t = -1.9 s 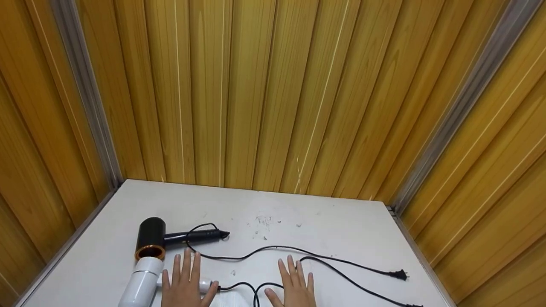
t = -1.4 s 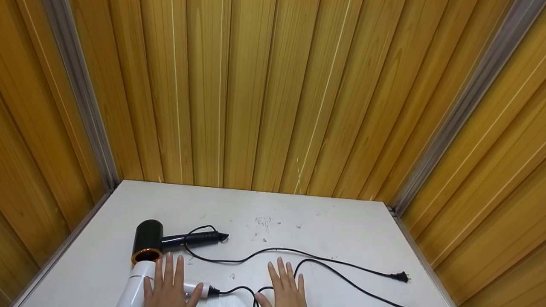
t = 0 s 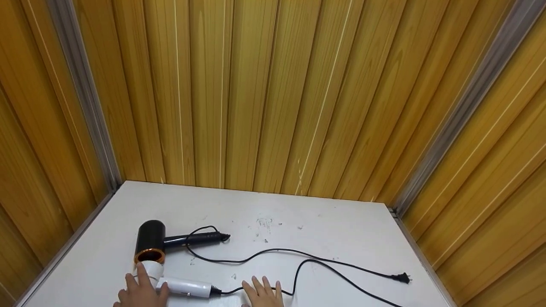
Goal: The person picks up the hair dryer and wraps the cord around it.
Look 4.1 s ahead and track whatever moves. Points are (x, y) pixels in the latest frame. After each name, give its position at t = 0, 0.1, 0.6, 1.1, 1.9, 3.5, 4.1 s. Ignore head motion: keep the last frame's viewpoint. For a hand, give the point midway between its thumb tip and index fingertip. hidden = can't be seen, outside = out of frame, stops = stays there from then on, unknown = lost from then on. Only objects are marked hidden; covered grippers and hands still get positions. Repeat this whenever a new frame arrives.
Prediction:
white hair dryer with black cord: (169, 286) (169, 287) (172, 292) (190, 276) (223, 251) (245, 278) (240, 279)
left hand: (157, 280) (152, 281) (156, 297) (172, 280) (198, 255) (228, 277) (220, 277)
right hand: (245, 297) (246, 299) (255, 305) (272, 290) (279, 283) (282, 282) (286, 275)

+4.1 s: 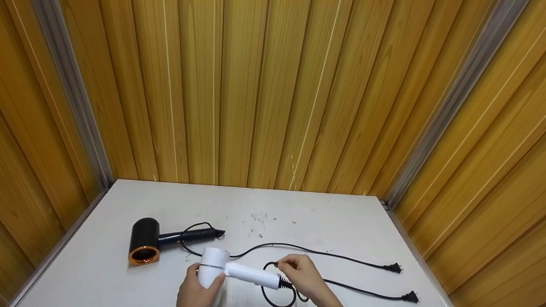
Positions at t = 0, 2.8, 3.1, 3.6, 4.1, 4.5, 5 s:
white hair dryer with black cord: (233, 270) (218, 243) (218, 244) (224, 250) (226, 259) (227, 259) (228, 263)
left hand: (216, 272) (196, 250) (198, 251) (203, 256) (207, 260) stops
right hand: (281, 268) (264, 301) (273, 299) (282, 285) (295, 271) (300, 251) (305, 236)

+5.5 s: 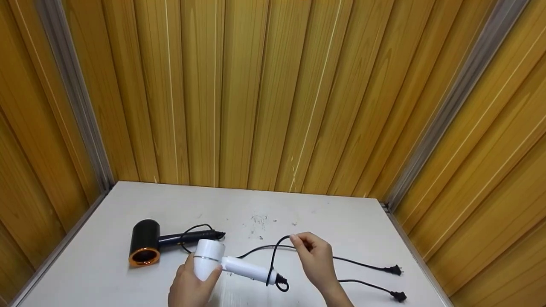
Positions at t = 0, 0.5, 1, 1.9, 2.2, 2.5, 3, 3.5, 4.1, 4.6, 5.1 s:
white hair dryer with black cord: (231, 264) (228, 257) (225, 253) (223, 250) (226, 251) (228, 252) (230, 261) (233, 265) (235, 272) (235, 273) (232, 270)
left hand: (213, 263) (208, 259) (204, 257) (204, 254) (207, 255) (211, 256) (212, 262) (215, 264) (220, 268) (219, 269) (213, 268)
right hand: (295, 242) (283, 266) (274, 291) outside (273, 298) (277, 290) (287, 279) (293, 266) (296, 259) (292, 261) (284, 268)

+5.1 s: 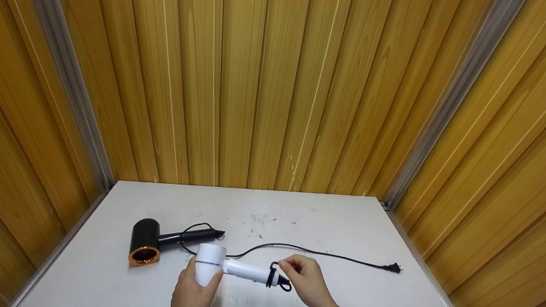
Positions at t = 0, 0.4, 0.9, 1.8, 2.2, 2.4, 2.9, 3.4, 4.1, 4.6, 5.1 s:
white hair dryer with black cord: (231, 268) (230, 261) (229, 253) (222, 248) (221, 248) (223, 249) (229, 257) (231, 266) (234, 275) (232, 277) (229, 270)
left hand: (213, 266) (210, 262) (208, 257) (202, 254) (202, 255) (202, 256) (211, 259) (213, 265) (217, 270) (215, 275) (211, 270)
right hand: (283, 266) (279, 272) (273, 280) (275, 296) (280, 303) (286, 301) (298, 286) (306, 270) (313, 254) (309, 251) unknown

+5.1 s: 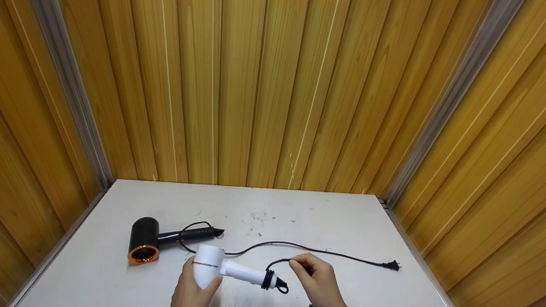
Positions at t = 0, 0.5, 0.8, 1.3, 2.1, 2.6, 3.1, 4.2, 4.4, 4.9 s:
white hair dryer with black cord: (229, 269) (223, 258) (223, 255) (221, 246) (221, 245) (230, 254) (232, 260) (242, 284) (242, 284) (237, 280)
left hand: (211, 269) (202, 263) (203, 261) (201, 254) (199, 254) (210, 258) (213, 262) (227, 275) (227, 276) (223, 275)

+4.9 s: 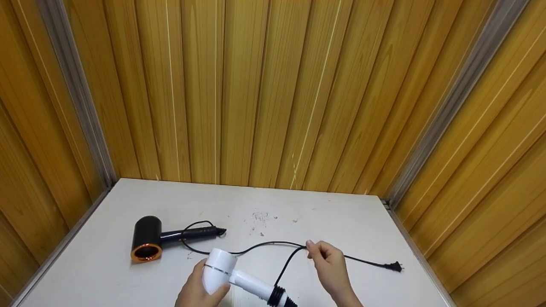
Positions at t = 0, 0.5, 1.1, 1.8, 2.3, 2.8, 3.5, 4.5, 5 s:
white hair dryer with black cord: (238, 279) (235, 265) (228, 252) (228, 247) (227, 247) (230, 249) (241, 261) (245, 273) (245, 276)
left hand: (224, 274) (216, 266) (209, 260) (208, 255) (208, 256) (211, 258) (221, 263) (227, 271) (228, 272)
right hand: (313, 253) (302, 268) (292, 287) outside outside unknown

